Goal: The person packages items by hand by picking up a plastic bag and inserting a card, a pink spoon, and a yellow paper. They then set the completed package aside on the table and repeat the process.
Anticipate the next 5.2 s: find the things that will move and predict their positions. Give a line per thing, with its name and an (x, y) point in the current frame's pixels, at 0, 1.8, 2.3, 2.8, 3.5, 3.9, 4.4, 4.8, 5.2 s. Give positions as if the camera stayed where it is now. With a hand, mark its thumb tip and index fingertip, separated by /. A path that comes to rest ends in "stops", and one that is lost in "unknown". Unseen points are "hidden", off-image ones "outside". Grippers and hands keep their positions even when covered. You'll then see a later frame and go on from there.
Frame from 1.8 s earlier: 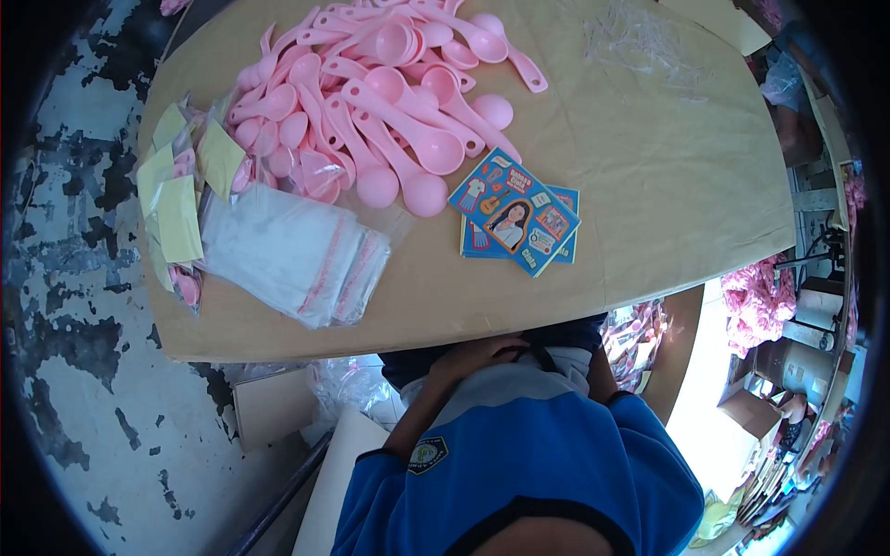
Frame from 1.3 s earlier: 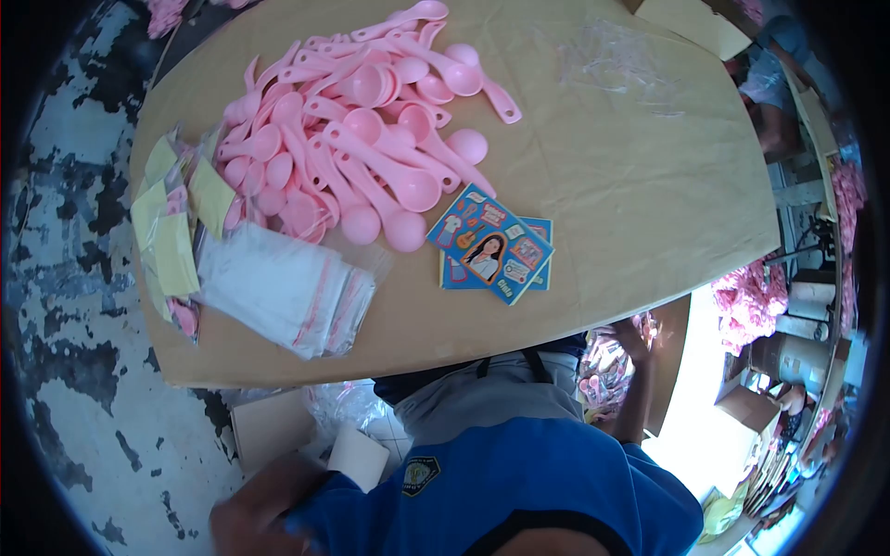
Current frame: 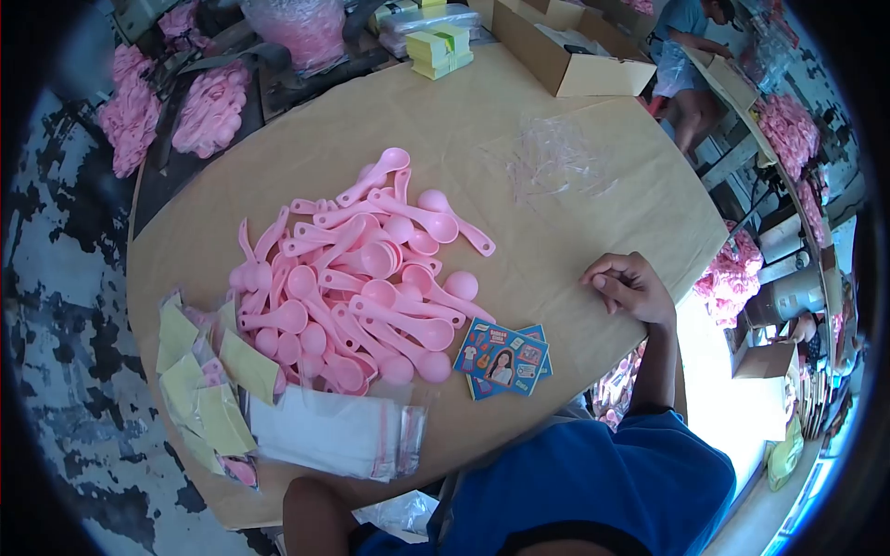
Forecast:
blue sticker card with yellow back: (501, 356) (501, 356) (501, 356) (501, 356) (486, 344) (470, 315) (467, 322) (467, 324) (479, 346)
clear plastic bag: hidden (336, 373) (328, 337) (428, 339) (359, 352) (376, 351) (369, 357) (375, 361) (391, 365)

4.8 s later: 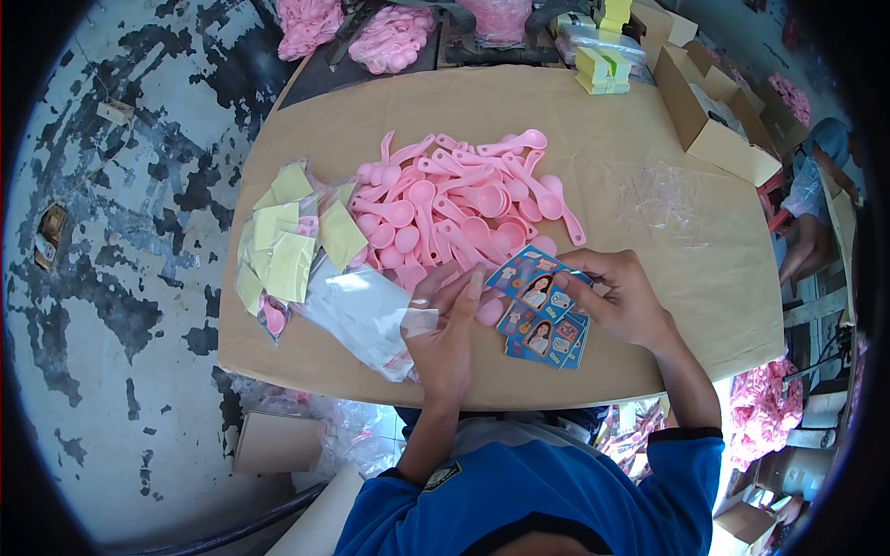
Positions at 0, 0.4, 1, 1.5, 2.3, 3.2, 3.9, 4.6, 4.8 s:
blue sticker card with yellow back: (535, 282) (534, 307) (495, 321) (443, 319) (460, 317) (539, 327) (546, 354) (535, 365) (538, 369)
clear plastic bag: (438, 303) (449, 314) (482, 320) (455, 320) (485, 315) (546, 306) (544, 329) (538, 356) (543, 360)
pink plastic spoon: (565, 211) (565, 211) (565, 211) (567, 214) (525, 309) hidden hidden hidden (536, 326)
left hand: (473, 283)/(454, 262) (492, 290)/(475, 267) (483, 312)/(497, 275) (482, 325)/(434, 270) (496, 328)/(452, 276) (564, 346)/(574, 312) (535, 317)/(549, 292) (530, 296)/(529, 257) (526, 295)/(536, 261)
right hand: (561, 283)/(549, 268) (558, 297)/(542, 287) (533, 315)/(523, 311) (583, 231)/(584, 211) (576, 298)/(549, 291) (567, 321)/(563, 298) (560, 279)/(559, 258) (549, 273)/(548, 257) (586, 259)/(592, 250)

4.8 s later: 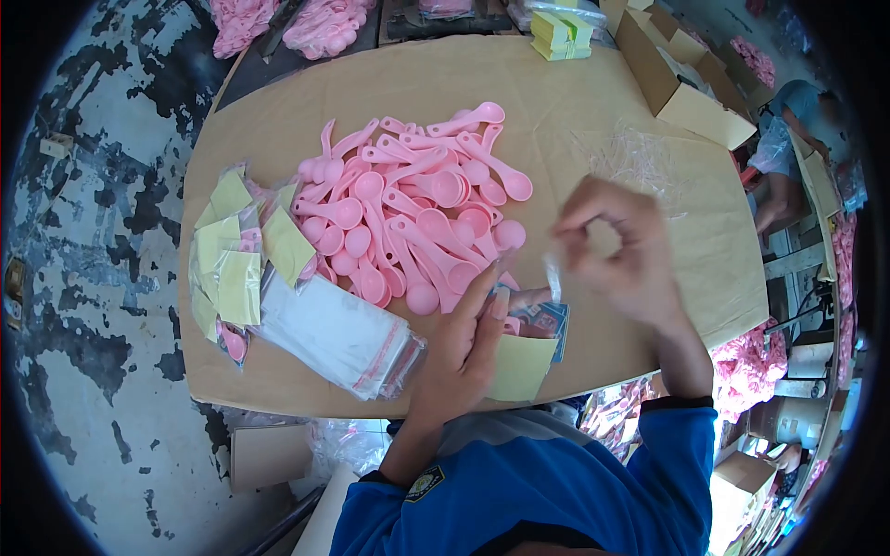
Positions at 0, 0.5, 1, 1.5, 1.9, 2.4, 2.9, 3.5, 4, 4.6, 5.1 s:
blue sticker card with yellow back: (519, 367) (493, 340) (498, 331) (495, 335) (506, 345) (493, 350) (494, 352) (377, 400) (242, 252) stops
clear plastic bag: (520, 343) (493, 323) (496, 313) (494, 321) (505, 330) (491, 344) (493, 342) (372, 394) (240, 250) stops
pink plastic spoon: (512, 327) (464, 315) (462, 300) (457, 310) (476, 317) hidden hidden hidden hidden hidden hidden
pile of pink spoons: (410, 206) (410, 206) (410, 206) (410, 206) (410, 206) (410, 206) (410, 206) (410, 206) (410, 206) (417, 206) (450, 195)
left hand: (499, 299)/(506, 257) (447, 282)/(470, 265) (452, 284)/(464, 259) (454, 290)/(471, 274) (474, 297)/(487, 274) (441, 307)/(462, 294) (444, 313)/(471, 310) (342, 389)/(315, 379) (273, 260)/(252, 225) (258, 254)/(242, 226) (260, 248)/(243, 224)
right hand: (566, 255)/(573, 245) (626, 185)/(613, 164) (507, 291)/(494, 275) (508, 297)/(488, 279) (515, 297)/(489, 280) (557, 293)/(523, 305) (553, 295)/(523, 308) (502, 308)/(469, 316) (360, 330)/(380, 305) (329, 248)/(312, 215) (332, 248)/(313, 234)

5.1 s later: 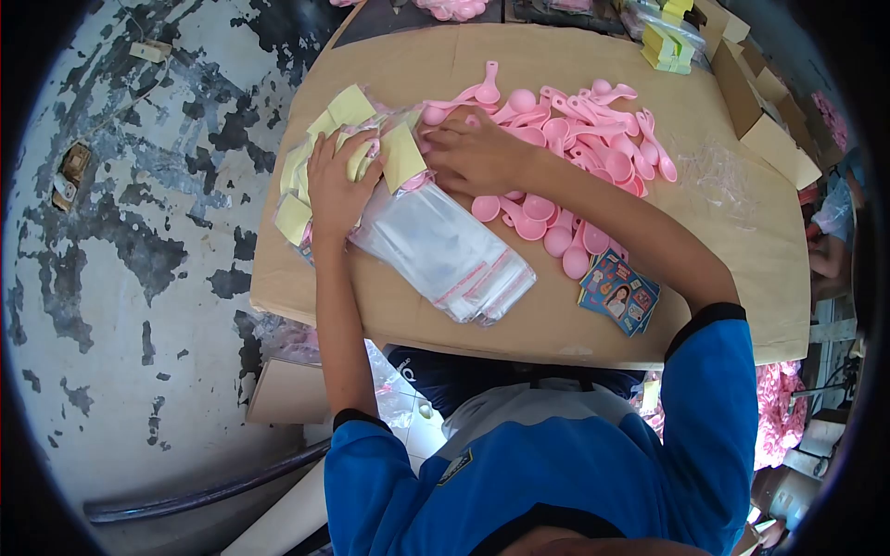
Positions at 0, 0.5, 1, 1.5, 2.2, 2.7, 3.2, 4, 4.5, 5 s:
blue sticker card with yellow back: (619, 293) (619, 293) (619, 293) (619, 293) (619, 293) (619, 293) (619, 293) (643, 235) (628, 258) (615, 272)
clear plastic bag: hidden hidden hidden (439, 247) (434, 239) (460, 193) (520, 256) (520, 226) (516, 233) (591, 272)
left hand: (383, 161)/(371, 135) (382, 157)/(369, 132) (380, 154)/(367, 129) (379, 153)/(368, 130) (461, 285)/(462, 263) (472, 300)/(467, 276) (522, 255)/(529, 223) (574, 217)/(555, 187) (605, 227)/(598, 201) (629, 259)/(616, 199)
right hand: (451, 178)/(436, 162) (453, 135)/(446, 122) (433, 165)/(436, 148) (519, 127)/(515, 108) (476, 229)/(486, 222) (513, 183)/(510, 178) (597, 261)/(586, 235) (657, 238)/(650, 226) (643, 253)/(629, 245) (635, 277)/(617, 261)

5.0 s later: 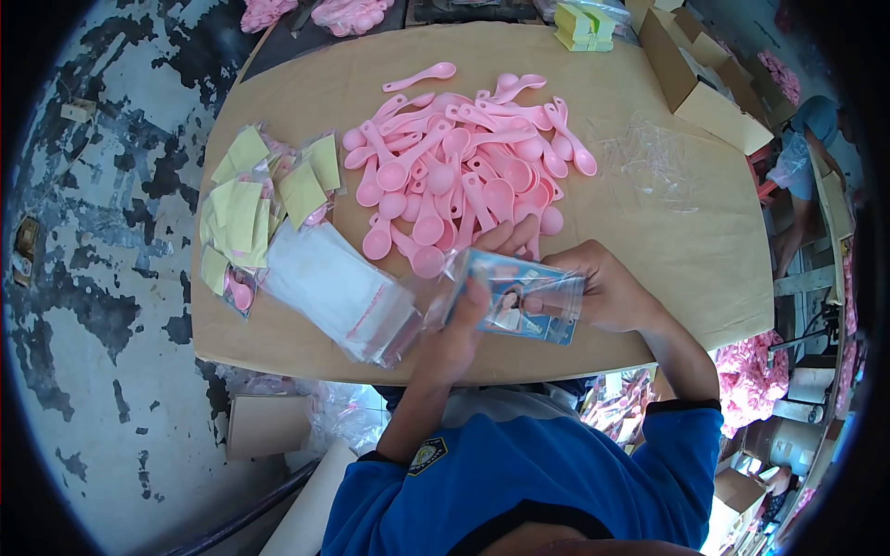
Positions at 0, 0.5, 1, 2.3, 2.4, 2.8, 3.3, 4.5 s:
blue sticker card with yellow back: (515, 296) (473, 354) (408, 316) (555, 276) (564, 273) (561, 321) (556, 339) (529, 311)
clear plastic bag: (494, 295) (506, 342) (445, 306) (577, 263) (561, 263) (552, 280) (556, 312) (525, 288)
pink plastic spoon: (560, 129) (560, 129) (562, 139) (580, 277) (556, 278) (543, 294) (554, 300) (512, 276)
left hand: (511, 295)/(500, 220) (538, 362)/(533, 291) (498, 309)/(446, 253) (578, 299)/(562, 223) (575, 308)/(565, 246) (524, 274)/(531, 248) (539, 275)/(535, 224) (483, 240)/(501, 222)
right hand: (531, 305)/(512, 287) (529, 314)/(523, 308) (576, 149)/(582, 145) (611, 248)/(610, 228) (621, 235)/(617, 199) (578, 233)/(570, 208) (557, 251)/(553, 226) (691, 132)/(680, 122)

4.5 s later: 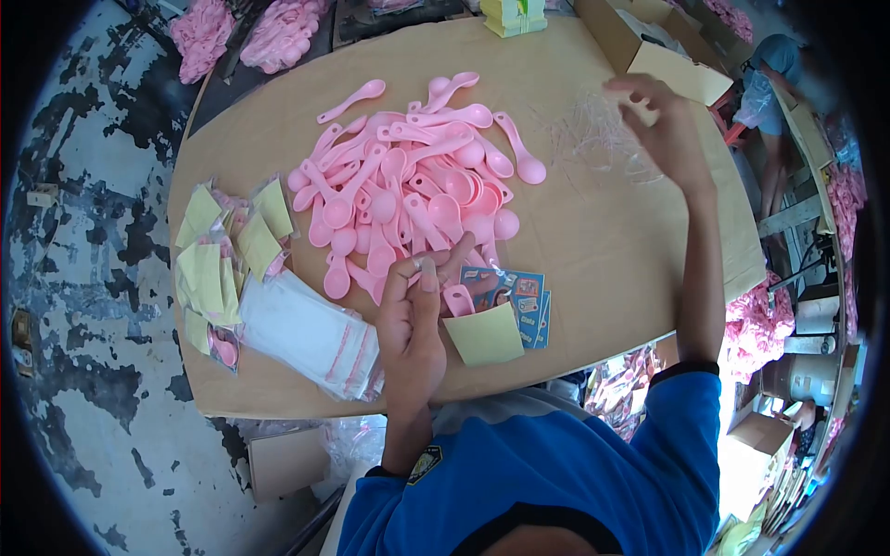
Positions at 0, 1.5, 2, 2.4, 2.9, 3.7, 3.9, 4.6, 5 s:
blue sticker card with yellow back: (484, 335) (484, 326) (482, 332) (486, 350) (488, 350) (221, 339) stops
blue sticker card with yellow back: (506, 302) (506, 302) (506, 302) (506, 302) (506, 302) (506, 302) (506, 302) (484, 322) (490, 252)
clear plastic bag: (480, 309) (485, 302) (483, 316) (487, 337) (488, 333) (220, 337) stops
clear plastic bag: hidden hidden hidden hidden (289, 346) (284, 347) (282, 346) (342, 349) (348, 319)
pink plastic spoon: (460, 302) (448, 304) (429, 309) (423, 326) (426, 326) hidden hidden hidden hidden
left hand: (425, 271)/(443, 246) (435, 288)/(442, 259) (432, 294)/(449, 274) (425, 314)/(454, 308) (459, 337)/(443, 324) (304, 377)/(284, 360) (346, 377)/(331, 354) (379, 316)/(387, 277) (384, 295)/(380, 261)
right hand: (640, 100)/(626, 91) (488, 285)/(467, 271) (497, 274)/(472, 261) (527, 298)/(503, 301) (539, 278)/(503, 295) (329, 320)/(355, 306) (332, 297)/(340, 288) (501, 292)/(492, 266) (514, 264)/(508, 253)

